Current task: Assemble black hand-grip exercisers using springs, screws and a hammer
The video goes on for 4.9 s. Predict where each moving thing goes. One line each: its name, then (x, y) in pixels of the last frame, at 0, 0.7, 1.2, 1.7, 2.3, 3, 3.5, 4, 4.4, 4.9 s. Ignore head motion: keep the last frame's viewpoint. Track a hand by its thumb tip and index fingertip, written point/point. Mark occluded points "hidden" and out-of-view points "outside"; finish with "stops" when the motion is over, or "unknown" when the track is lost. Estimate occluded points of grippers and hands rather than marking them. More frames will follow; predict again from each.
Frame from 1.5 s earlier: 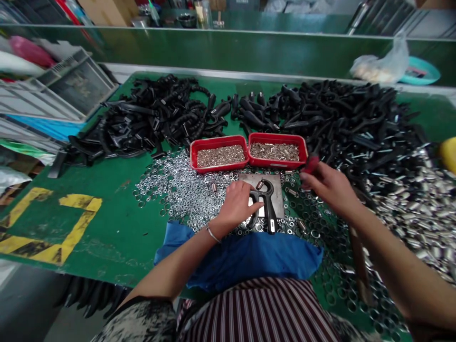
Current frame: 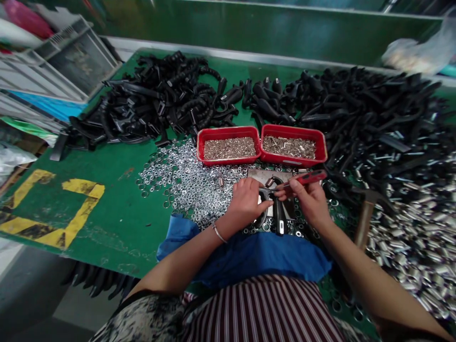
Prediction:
red-handled screwdriver: (303, 181) (291, 179) (299, 178) (287, 173) (298, 175) (273, 188) (309, 162) hidden hidden hidden
left hand: (272, 201)/(262, 189) (272, 202)/(262, 189) (271, 202)/(262, 189) (271, 200)/(262, 190) (271, 201)/(263, 190) (268, 199)/(261, 190) (275, 202)/(263, 190) (221, 147)/(220, 148) (221, 143)/(222, 146) (228, 150)/(230, 150)
right hand: (294, 181)/(292, 183) (280, 184)/(282, 185) (287, 180)/(286, 182) (287, 168)/(282, 178) (287, 178)/(287, 180) (269, 187)/(270, 187) (298, 183)/(298, 180) (257, 150)/(254, 153) (234, 148)/(234, 146) (234, 142)/(232, 143)

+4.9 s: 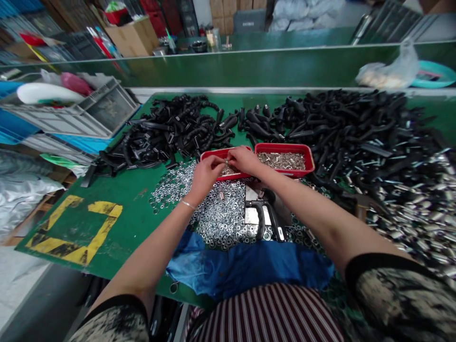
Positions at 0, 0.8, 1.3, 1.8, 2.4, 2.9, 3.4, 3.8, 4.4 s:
wooden-handled claw hammer: (361, 212) (361, 212) (361, 212) (361, 212) (356, 241) (322, 221) (291, 215) (314, 218) (313, 218)
left hand: (226, 167)/(228, 167) (264, 204)/(263, 202) (263, 209)/(263, 205) (259, 209)/(265, 204) (224, 164)/(223, 165) (222, 163)/(223, 163) (231, 166)/(234, 167) (264, 185)/(265, 187) (267, 189)/(266, 190)
right hand: (231, 160)/(230, 161) (286, 208)/(288, 209) (270, 202)/(271, 203) (264, 205)/(263, 205) (351, 224)/(365, 233) (315, 224)/(317, 228) (288, 215)/(295, 221) (303, 209)/(303, 216) (302, 212)/(300, 217)

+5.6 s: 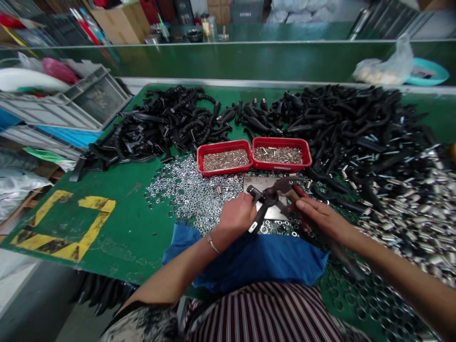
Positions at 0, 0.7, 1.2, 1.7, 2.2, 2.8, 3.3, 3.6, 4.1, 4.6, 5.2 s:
wooden-handled claw hammer: (308, 213) (330, 239) stops
black hand-grip exerciser: (258, 208) (144, 224) stops
thin black gripper handle: hidden hidden hidden hidden hidden hidden hidden (149, 114) (267, 193) (273, 216) (266, 190)
silver coil spring: hidden hidden (315, 179) (305, 186) (293, 183) (299, 178) (277, 198) (285, 201) (291, 203) (280, 209) (263, 166)
left hand: (253, 205)/(249, 204) (200, 209)/(200, 209) (205, 195)/(206, 195) (295, 181)/(294, 178) (290, 184)/(290, 182) (240, 158)/(239, 152) unknown

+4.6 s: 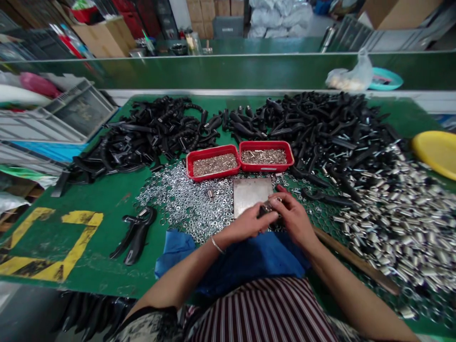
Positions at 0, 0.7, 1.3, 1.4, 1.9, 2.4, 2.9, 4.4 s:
thin black gripper handle: (261, 213) (253, 190) (264, 192) (263, 194) (254, 192) (254, 196) (255, 197) (262, 190)
silver coil spring: (266, 206) (248, 167) (259, 177) (259, 179) (243, 170) (248, 174) (248, 174) (257, 181)
left hand: (275, 210)/(267, 213) (255, 168)/(255, 175) (263, 181)/(262, 185) (264, 182)/(263, 185) (253, 174)/(257, 179) (254, 176)/(257, 182) (255, 177)/(258, 182) (260, 182)/(262, 183)
right hand: (271, 201)/(270, 201) (293, 189)/(295, 193) (269, 192)/(271, 190) (268, 195)/(273, 191) (307, 176)/(306, 175) (336, 158)/(335, 158) (269, 191)/(272, 192) (264, 195)/(265, 205)

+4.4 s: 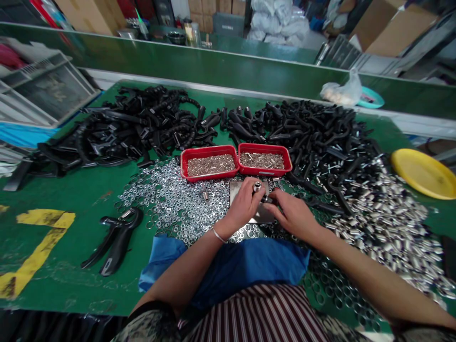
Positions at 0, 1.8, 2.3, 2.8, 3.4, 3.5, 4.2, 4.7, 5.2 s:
wooden-handled claw hammer: hidden (305, 219) (309, 239) (315, 236) (300, 212) (298, 212) (292, 204) (309, 213) (309, 213)
thin black gripper handle: (262, 197) (243, 202) (243, 202) (243, 202) (251, 203) (251, 203) (250, 205) (255, 213) (263, 208)
silver coil spring: (257, 186) (262, 199) (262, 199) (262, 199) (261, 199) (261, 199) (262, 203) (273, 207) (282, 201)
right hand: (266, 203)/(265, 212) (305, 225)/(308, 225) (298, 224)/(298, 224) (300, 218)/(295, 223) (295, 216)/(294, 221) (294, 217)/(293, 221) (289, 207)/(286, 207) (276, 208)/(275, 205) (282, 200)/(280, 198)

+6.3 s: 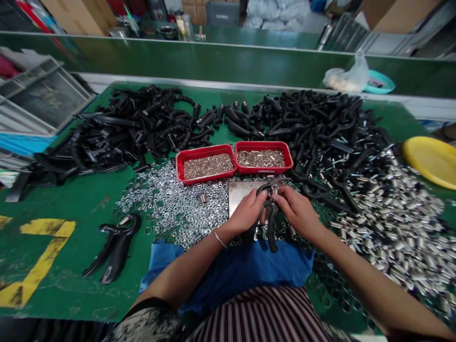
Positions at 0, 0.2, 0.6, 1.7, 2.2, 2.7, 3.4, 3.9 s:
thin black gripper handle: (271, 221) (269, 221) (271, 227) (250, 218) (250, 218) (250, 217) (257, 215) (256, 214)
thick black hooked gripper handle: (259, 200) (260, 198) (263, 205) (239, 209) (239, 209) (242, 209) (249, 207) (249, 203)
silver coil spring: (273, 194) (276, 194) (278, 200) (262, 203) stops
left hand: (267, 190)/(269, 199) (268, 193)/(267, 196) (275, 208)/(269, 195) (251, 158)/(250, 161) (253, 148)/(254, 148) (256, 199)/(253, 202) (259, 208)/(255, 208) (256, 220)/(257, 213)
right hand: (275, 195)/(277, 200) (278, 196)/(277, 200) (278, 203)/(271, 205) (266, 158)/(268, 158) (263, 151)/(260, 148) (276, 197)/(275, 197) (264, 198)/(265, 201) (268, 195)/(271, 199)

